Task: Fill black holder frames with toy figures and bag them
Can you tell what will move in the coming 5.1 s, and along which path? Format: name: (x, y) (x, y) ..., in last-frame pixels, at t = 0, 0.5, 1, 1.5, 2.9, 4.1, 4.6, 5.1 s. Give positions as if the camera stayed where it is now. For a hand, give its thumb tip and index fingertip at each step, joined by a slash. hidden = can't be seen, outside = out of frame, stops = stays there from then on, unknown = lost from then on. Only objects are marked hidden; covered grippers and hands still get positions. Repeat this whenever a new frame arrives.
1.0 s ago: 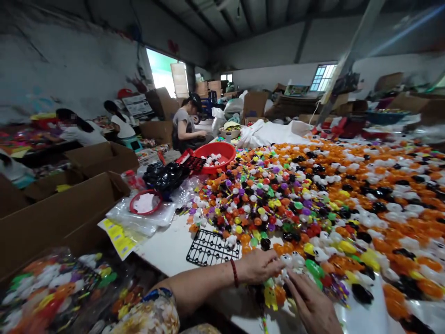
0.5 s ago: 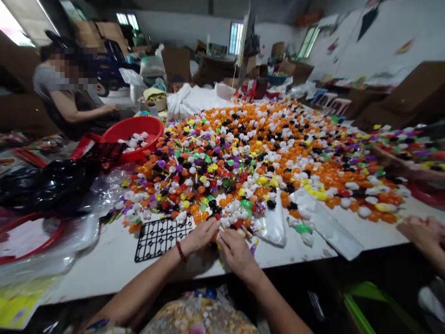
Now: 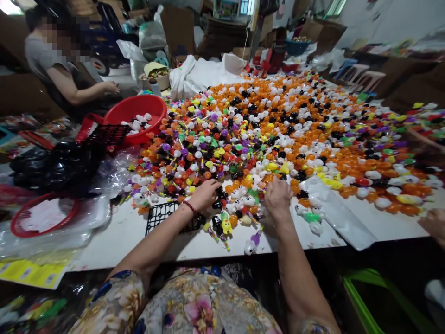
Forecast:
left hand: (214, 192)/(221, 189) (222, 189)/(219, 185) (203, 181)/(214, 194) (215, 192)/(222, 206) (227, 191)/(227, 187) (216, 190)/(215, 194) (224, 198)/(218, 207) (226, 188)/(226, 195)
right hand: (270, 185)/(270, 176) (245, 168)/(240, 166) (240, 174)/(241, 176) (235, 201)/(239, 201) (233, 173)/(228, 170) (229, 195)/(224, 189) (229, 210)/(220, 205) (252, 197)/(244, 189)

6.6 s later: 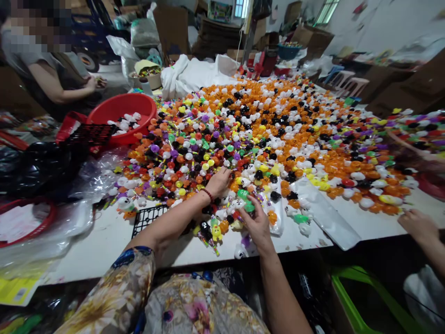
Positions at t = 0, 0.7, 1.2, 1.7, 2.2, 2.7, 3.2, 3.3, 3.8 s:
green and red toy figure: (248, 207) (263, 208) (277, 229) (276, 246) (285, 229) (253, 236) (237, 240) (269, 233) (292, 233)
yellow toy figure: hidden hidden hidden (275, 168) (252, 194) (228, 218) (218, 221) (208, 207) hidden
left hand: (228, 178)/(233, 177) (241, 169)/(248, 163) (245, 163)/(248, 161) (277, 167)/(273, 164) (254, 191)/(253, 192) (233, 209)/(230, 216) (217, 208)/(211, 220) (208, 198)/(204, 209) (257, 228)/(256, 228)
right hand: (239, 207)/(244, 194) (250, 201)/(252, 200) (264, 219)/(265, 209) (265, 234)/(260, 228) (272, 216)/(268, 208) (242, 226)/(235, 219) (236, 230)/(229, 217) (268, 226)/(262, 213) (295, 237)/(293, 220)

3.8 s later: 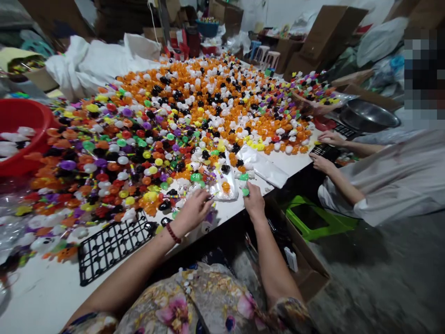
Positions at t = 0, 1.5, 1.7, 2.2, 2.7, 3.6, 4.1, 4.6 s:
green and red toy figure: (245, 192) (214, 220) (209, 224) hidden hidden hidden hidden hidden
red and purple toy figure: hidden hidden hidden hidden hidden hidden (220, 181) (245, 177)
left hand: (210, 200)/(211, 201) (207, 204)/(206, 216) (205, 206)/(205, 219) (169, 184)/(170, 194) (183, 185)/(183, 190) (178, 152)/(179, 158) (203, 185)/(205, 181) (219, 204)/(214, 213)
right hand: (248, 195)/(244, 182) (216, 220)/(216, 218) (210, 225)/(213, 228) (217, 191)/(212, 189) (214, 173)/(214, 171) (202, 176)/(196, 166) (222, 180)/(217, 179) (243, 181)/(243, 172)

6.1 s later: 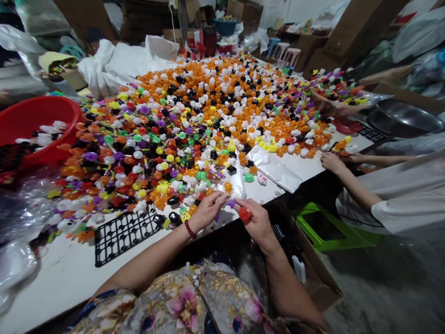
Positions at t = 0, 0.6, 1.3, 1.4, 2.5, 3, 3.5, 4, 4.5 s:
red and purple toy figure: (243, 212) (248, 200) (228, 209) (230, 210) (226, 209) hidden hidden hidden hidden
green toy figure: (249, 178) (249, 178) (249, 178) (249, 178) (249, 178) (248, 177) (207, 186) (159, 193) (153, 195)
left hand: (228, 195)/(226, 203) (202, 180)/(200, 191) (231, 185)/(227, 191) (228, 186)/(224, 191) (227, 197)/(222, 206) (171, 167)/(169, 178) (212, 187)/(215, 183) (167, 185)/(170, 191) (163, 184)/(168, 192)
right hand: (235, 208)/(228, 200) (243, 193)/(239, 185) (226, 204)/(220, 189) (227, 205)/(220, 192) (229, 212)/(220, 207) (247, 179)/(246, 173) (213, 192)/(209, 183) (194, 149)/(190, 149) (193, 155)/(195, 154)

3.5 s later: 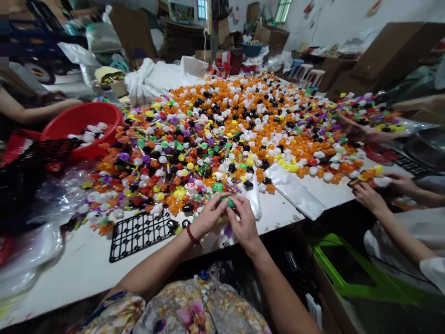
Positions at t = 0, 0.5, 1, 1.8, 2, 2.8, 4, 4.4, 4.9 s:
green toy figure: (228, 201) (185, 201) (180, 202) (196, 212) (199, 214) (205, 214) hidden hidden hidden
white toy figure: hidden hidden hidden hidden hidden hidden (171, 194) (168, 199) (169, 215)
red-topped toy stick: hidden hidden hidden hidden hidden hidden hidden (198, 166) (178, 214)
left hand: (231, 202)/(233, 197) (188, 193)/(189, 199) (185, 192)/(187, 200) (202, 200)/(201, 208) (205, 201)/(204, 209) (210, 205)/(206, 215) (169, 189)/(170, 193) (166, 195)/(167, 196) (165, 210)/(173, 213)
right hand: (230, 207)/(227, 197) (214, 160)/(210, 159) (213, 166)/(215, 166) (212, 209)/(218, 212) (212, 212)/(218, 211) (217, 214)/(215, 215) (193, 174)/(192, 175) (192, 170)/(192, 167) (182, 211)/(190, 206)

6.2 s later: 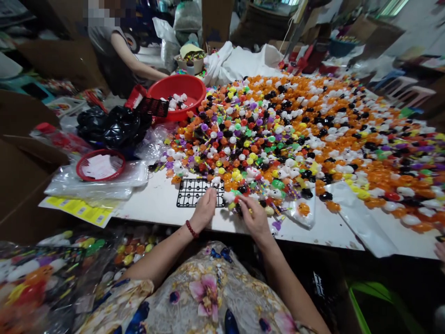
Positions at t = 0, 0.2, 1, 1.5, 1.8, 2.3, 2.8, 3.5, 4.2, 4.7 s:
black toy figure with yellow top: hidden hidden hidden hidden (226, 200) (234, 202) (237, 203) (264, 206) (309, 257) hidden
left hand: (214, 189)/(216, 199) (209, 177)/(208, 179) (221, 191)/(216, 196) (185, 182)/(182, 186) (186, 187)/(184, 190) (222, 185)/(219, 178) (225, 175)/(224, 174) (266, 166)/(260, 171) (318, 164)/(325, 164) (325, 177)/(326, 175)
right hand: (241, 202)/(235, 198) (257, 184)/(255, 176) (222, 194)/(211, 184) (197, 197)/(194, 188) (201, 194)/(193, 184) (238, 204)/(234, 189) (243, 206)/(239, 188) (264, 200)/(258, 201) (316, 246)/(300, 246) unknown

